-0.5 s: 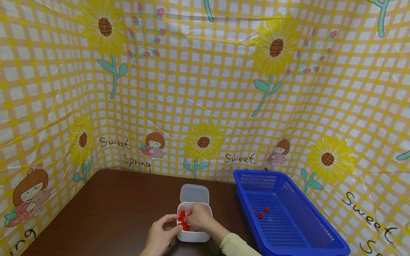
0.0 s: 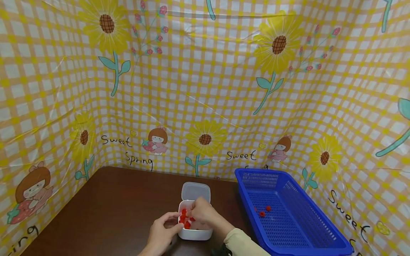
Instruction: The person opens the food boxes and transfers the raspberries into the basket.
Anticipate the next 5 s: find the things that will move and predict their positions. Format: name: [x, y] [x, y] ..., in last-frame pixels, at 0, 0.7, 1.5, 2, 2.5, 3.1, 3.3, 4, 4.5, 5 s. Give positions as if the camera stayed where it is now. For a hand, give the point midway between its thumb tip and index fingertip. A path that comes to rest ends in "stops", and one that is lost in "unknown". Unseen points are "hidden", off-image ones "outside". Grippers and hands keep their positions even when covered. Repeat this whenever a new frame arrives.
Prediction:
red raspberry: [192, 220] [205, 185] [235, 174] [248, 178] [258, 187] [252, 198] stops
left hand: [195, 218] [194, 210] [194, 210] [193, 214] stops
right hand: [200, 214] [217, 186] [247, 175] [262, 180] [273, 187] [277, 190] [276, 188] [258, 186] [248, 183] [238, 182]

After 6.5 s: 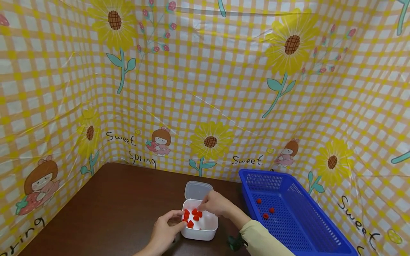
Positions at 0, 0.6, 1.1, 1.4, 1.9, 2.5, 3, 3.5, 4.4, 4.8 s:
red raspberry: [199, 214] hidden hidden hidden hidden hidden hidden [194, 212] [203, 194] [215, 184]
right hand: [209, 208] [211, 212] [211, 213] [209, 216] [206, 217] [205, 215] [205, 216] [206, 214] [215, 194] [227, 183]

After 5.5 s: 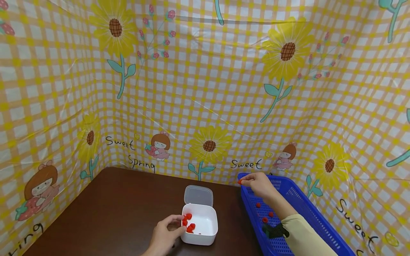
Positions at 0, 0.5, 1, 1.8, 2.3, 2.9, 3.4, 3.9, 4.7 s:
red raspberry: [241, 181] [248, 182] [259, 184] [266, 192] [269, 199] [268, 207] stops
right hand: [251, 180] [258, 180] [269, 183] [278, 194] [280, 200] [270, 192] [256, 185] [237, 191] [214, 208]

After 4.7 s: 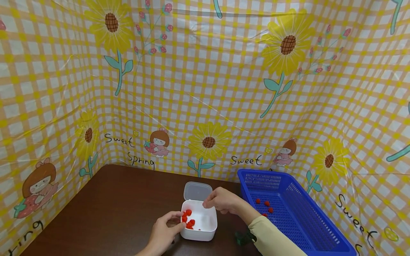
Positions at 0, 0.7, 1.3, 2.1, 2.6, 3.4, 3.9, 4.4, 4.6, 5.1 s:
red raspberry: [192, 222] [192, 222] hidden hidden hidden [192, 219] [195, 207] [207, 195] [215, 190] [234, 183]
right hand: [214, 205] [207, 219] [205, 221] [203, 219] [205, 219] [205, 217] [207, 208] [218, 195] [226, 190] [245, 182]

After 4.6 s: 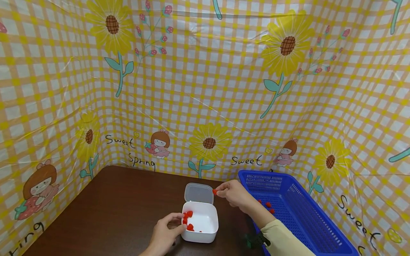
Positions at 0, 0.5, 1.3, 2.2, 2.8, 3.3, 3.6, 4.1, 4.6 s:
red raspberry: [215, 191] [235, 184] [258, 187] [271, 215] stops
right hand: [227, 191] [246, 183] [268, 187] [277, 198] [256, 188] [237, 193] [226, 199] [214, 209] [208, 220]

